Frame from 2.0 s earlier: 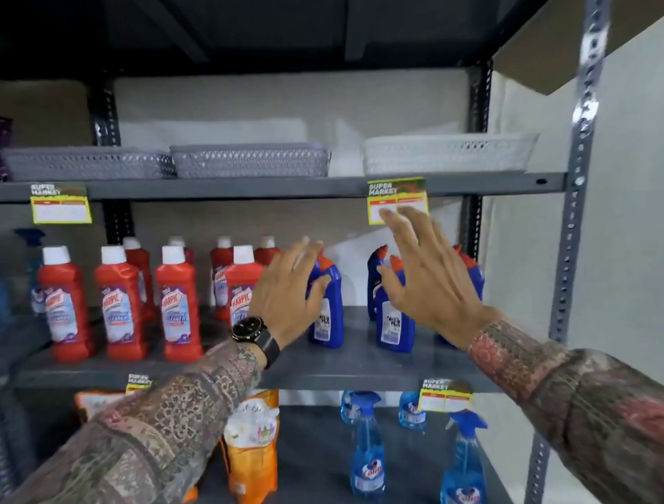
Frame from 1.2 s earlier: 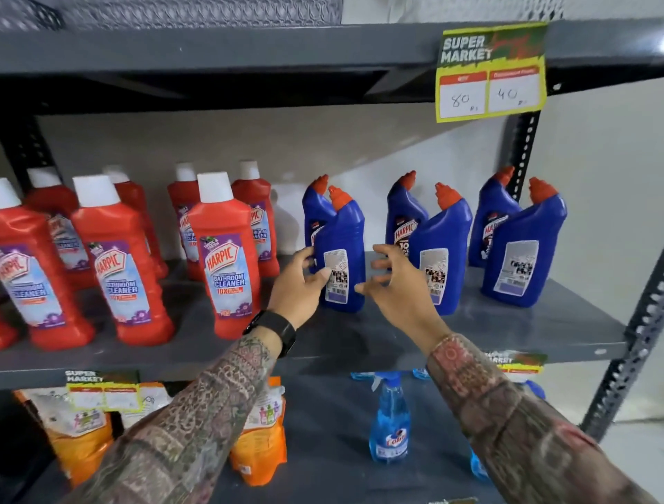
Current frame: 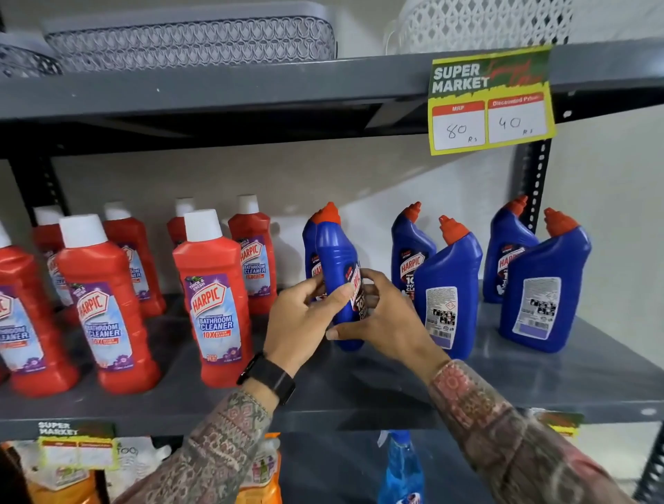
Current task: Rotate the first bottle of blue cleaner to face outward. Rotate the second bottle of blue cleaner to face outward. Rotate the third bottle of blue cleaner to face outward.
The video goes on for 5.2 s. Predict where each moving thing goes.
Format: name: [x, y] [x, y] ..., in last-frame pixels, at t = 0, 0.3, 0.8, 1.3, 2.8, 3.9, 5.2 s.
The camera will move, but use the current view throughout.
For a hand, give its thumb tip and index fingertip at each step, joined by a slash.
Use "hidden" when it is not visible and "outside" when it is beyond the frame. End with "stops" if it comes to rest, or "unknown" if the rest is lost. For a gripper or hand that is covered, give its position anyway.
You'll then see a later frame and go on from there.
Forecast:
blue Harpic cleaner bottle: [449, 293] [449, 293] [449, 293] [449, 293] [445, 275] [453, 279] [453, 279]
blue Harpic cleaner bottle: [546, 287] [546, 287] [546, 287] [546, 287] [546, 287] [546, 287] [526, 264]
left hand: [348, 287]/[349, 278] [338, 275]/[345, 270] [331, 296]/[330, 259] [293, 284]/[285, 264] [455, 298]/[444, 275] [425, 282]/[419, 265] [576, 286]/[567, 270]
right hand: [325, 339]/[349, 276] [349, 316]/[359, 269] [340, 322]/[369, 285] [365, 300]/[378, 273] [434, 343]/[444, 282] [486, 308]/[502, 278] [537, 342]/[539, 281]

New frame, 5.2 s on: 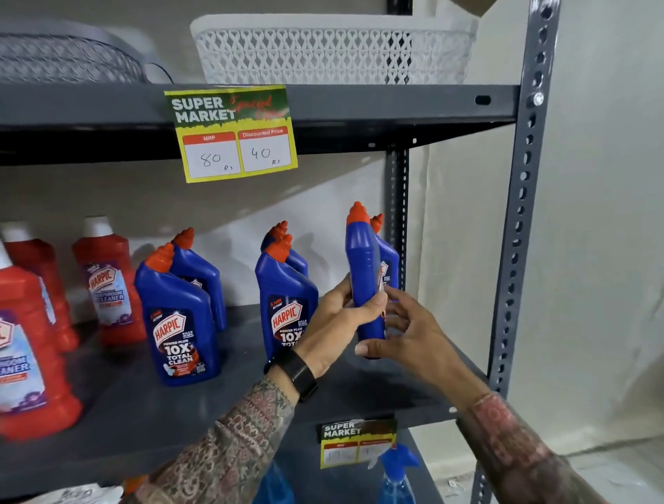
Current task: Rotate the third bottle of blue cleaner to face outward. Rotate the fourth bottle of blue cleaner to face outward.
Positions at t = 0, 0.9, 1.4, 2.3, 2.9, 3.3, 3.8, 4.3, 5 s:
blue Harpic cleaner bottle: [286, 301] [286, 301] [286, 301] [286, 301] [286, 301] [310, 299] [261, 323] [265, 309] [281, 320]
blue Harpic cleaner bottle: [365, 273] [366, 284] [378, 276] [395, 305] [441, 306] stops
left hand: [385, 295]/[386, 279] [354, 301]/[346, 272] [364, 308]/[355, 275] [390, 365]/[374, 324] [320, 347]/[314, 329] [301, 341]/[294, 316] [256, 369]/[253, 334] [260, 356]/[257, 319] [231, 361]/[234, 344]
right hand: [356, 351]/[374, 290] [368, 322]/[379, 282] [390, 318]/[400, 275] [411, 356]/[423, 312] [386, 364]/[382, 323] [325, 339]/[337, 309] [288, 369]/[305, 327] [295, 353]/[307, 317] [344, 355]/[350, 336]

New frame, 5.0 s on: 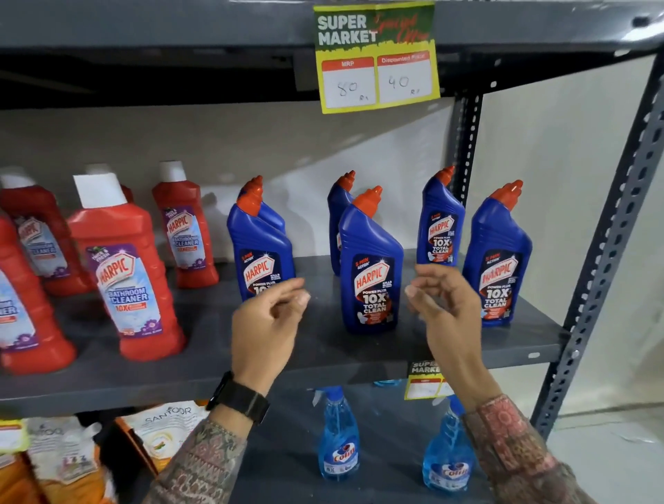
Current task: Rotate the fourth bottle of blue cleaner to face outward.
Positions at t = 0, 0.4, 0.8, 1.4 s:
blue Harpic cleaner bottle: [261, 257] [261, 257] [228, 245] [201, 271]
left hand: [303, 295]/[302, 281] [289, 287]/[274, 260] [236, 284]/[228, 260] [210, 309]/[204, 281]
right hand: [410, 289]/[417, 271] [317, 291]/[333, 253] [267, 287]/[280, 259] [245, 313]/[261, 278]

